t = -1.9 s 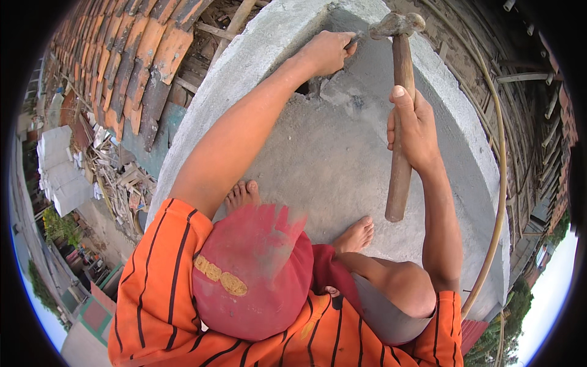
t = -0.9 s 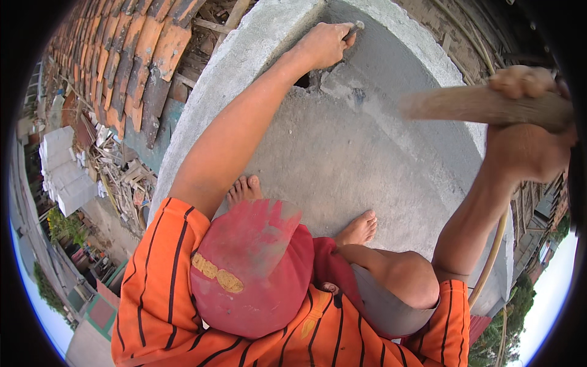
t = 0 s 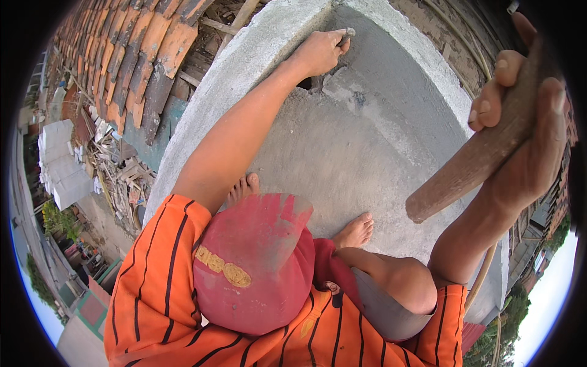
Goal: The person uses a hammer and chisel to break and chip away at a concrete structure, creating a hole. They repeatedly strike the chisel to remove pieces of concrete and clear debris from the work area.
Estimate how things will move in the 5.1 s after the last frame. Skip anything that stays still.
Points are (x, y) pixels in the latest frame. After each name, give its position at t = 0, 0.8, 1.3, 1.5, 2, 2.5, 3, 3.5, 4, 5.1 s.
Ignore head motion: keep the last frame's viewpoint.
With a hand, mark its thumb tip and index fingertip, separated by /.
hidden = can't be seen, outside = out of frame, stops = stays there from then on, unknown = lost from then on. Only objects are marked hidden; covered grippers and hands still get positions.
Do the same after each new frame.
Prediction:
wooden-handled hammer: (514, 119) (478, 76) (410, 80) (391, 83) (384, 76) (507, 92) (496, 92) (494, 128) (525, 151) (451, 66)
metal chisel: (339, 43) (337, 48) (345, 46) (337, 50) (341, 47) (336, 48) (344, 50) (337, 37) (343, 31) (344, 35)
left hand: (340, 47)/(340, 49) (336, 51)/(339, 53) (340, 51)/(343, 51) (336, 53)/(339, 54) (336, 48)/(339, 49) (333, 52)/(336, 53) (331, 56)/(336, 58) (343, 38)/(342, 37) (345, 37)/(347, 33) (347, 39)/(349, 37)
right hand: (525, 78)/(486, 49) (488, 80)/(457, 69) unknown

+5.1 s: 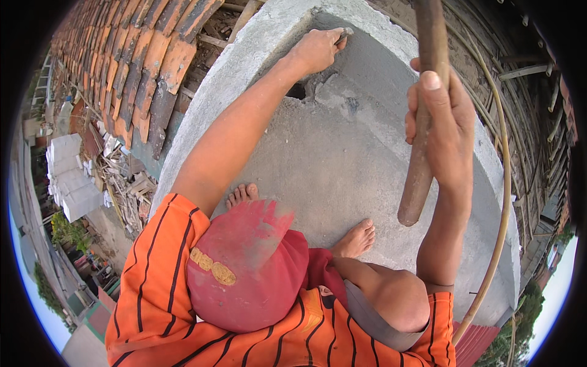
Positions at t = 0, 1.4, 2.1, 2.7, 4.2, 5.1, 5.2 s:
wooden-handled hammer: (434, 60) (522, 113) (401, 145) (454, 221) (401, 127) (494, 231) (489, 227)
metal chisel: (337, 42) (345, 43) (313, 98) (335, 87) (332, 77) (332, 87) (333, 85)
left hand: (339, 45)/(342, 43) (341, 48)/(344, 45) (310, 100)/(314, 99) (337, 91)/(342, 86) (343, 86)/(347, 82) (342, 93)/(347, 89) (342, 92)/(347, 88)
right hand: (446, 76)/(424, 72) (539, 95)/(500, 70) (367, 175)/(383, 165) (373, 203)/(392, 200) (376, 176)/(384, 173) (511, 241)/(503, 247) (503, 237)/(494, 242)

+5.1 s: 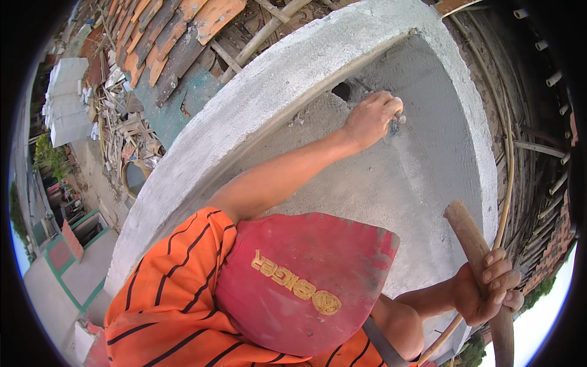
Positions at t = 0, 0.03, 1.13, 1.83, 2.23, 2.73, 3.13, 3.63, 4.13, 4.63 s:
wooden-handled hammer: (491, 289) (488, 285) (481, 297) (482, 272) (475, 263) (426, 190) (395, 162) (405, 192) (414, 215) (407, 204)
metal chisel: (381, 103) (382, 101) (379, 106) (377, 99) (371, 105) (378, 98) (369, 102) (369, 113) (383, 114) (375, 120)
left hand: (387, 112)/(395, 111) (388, 111)/(395, 110) (383, 114)/(390, 114) (380, 106)/(387, 104) (373, 114)/(382, 112) (383, 107)/(390, 103) (372, 110)/(377, 106) (370, 125)/(380, 127) (392, 126)/(396, 126) (398, 137)/(377, 136)
right hand: (501, 300)/(493, 303) (496, 295)/(488, 297) (487, 303)/(488, 308) (490, 283)/(490, 288) (422, 230)/(428, 228) (385, 211)/(391, 210) (368, 200)/(373, 198) (372, 211)/(377, 217) (378, 243)/(385, 242) (358, 189)/(366, 193)

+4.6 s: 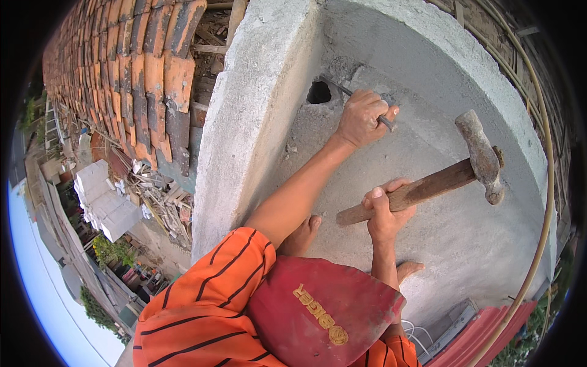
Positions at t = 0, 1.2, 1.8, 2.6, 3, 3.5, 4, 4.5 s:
wooden-handled hammer: (436, 184) (453, 303) (443, 319) (357, 172) (433, 206) (446, 191) (425, 196) (315, 212)
metal chisel: (364, 106) (359, 96) (355, 102) (333, 90) (370, 99) (351, 93) (342, 103) (303, 112)
left hand: (397, 111)/(376, 120) (383, 92)/(366, 106) (378, 94)/(363, 109) (354, 84)/(344, 97) (410, 103)/(395, 115) (392, 84)/(379, 99) (356, 90)/(345, 104) (310, 111)/(310, 119)
right hand: (376, 193)/(388, 190) (469, 309)/(469, 315) (454, 312)/(460, 317) (338, 204)/(345, 202) (382, 225)/(390, 223) (396, 221)/(403, 225) (395, 228)/(407, 227) (334, 247)/(357, 220)

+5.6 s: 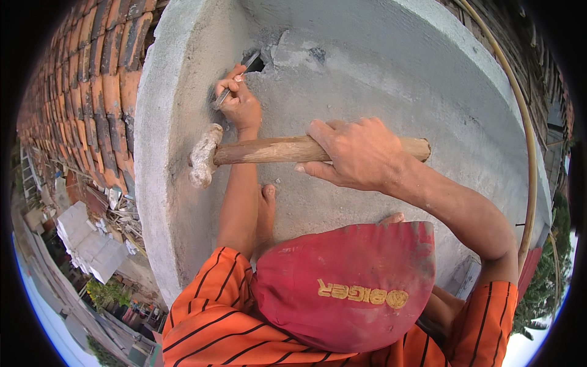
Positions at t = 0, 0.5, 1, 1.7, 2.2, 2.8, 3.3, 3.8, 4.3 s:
wooden-handled hammer: (280, 150) (294, 130) (250, 252) (305, 119) (298, 126) (254, 145) (248, 167) (230, 179) (230, 177)
metal chisel: (234, 83) (239, 75) (237, 79) (234, 76) (242, 75) (241, 70) stops
left hand: (239, 75)/(240, 70) (243, 74)/(241, 82) (239, 77)/(237, 85) (235, 74)/(231, 81) (244, 69)/(242, 76) (244, 66)/(241, 74) (243, 67)/(240, 72) (244, 64)/(244, 70) (248, 63)/(250, 67)
right hand: (306, 170)/(327, 143) (312, 156)/(336, 134) (267, 236)/(277, 190) (319, 142)/(339, 122) (311, 142)/(332, 118) (271, 175)/(297, 133) (270, 193)/(297, 152) (266, 193)/(287, 152) (264, 196)/(295, 157)

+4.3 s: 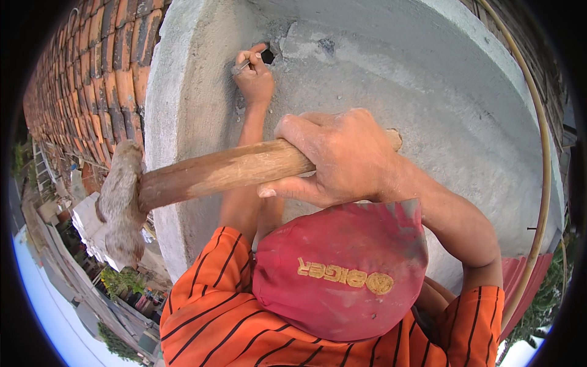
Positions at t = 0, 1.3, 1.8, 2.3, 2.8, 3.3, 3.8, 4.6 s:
wooden-handled hammer: (234, 169) (281, 119) (245, 134) (237, 179) (287, 100) (312, 88) (396, 138) (376, 134)
metal chisel: (249, 61) (252, 59) (243, 63) (247, 72) (254, 65) (258, 60) (338, 58) (320, 22)
left hand: (255, 55)/(257, 59) (260, 50)/(259, 57) (250, 59)/(252, 58) (253, 63)/(255, 72) (261, 57)/(264, 59) (272, 64)/(265, 62) (357, 65)/(357, 59) outside/(338, 23)
right hand: (267, 188)/(299, 148) (306, 147)/(337, 135) (280, 162)/(306, 136) (277, 186)/(300, 148) (307, 128)/(336, 118) (330, 117)/(358, 118) (380, 129)/(385, 141) (363, 144)/(368, 137)

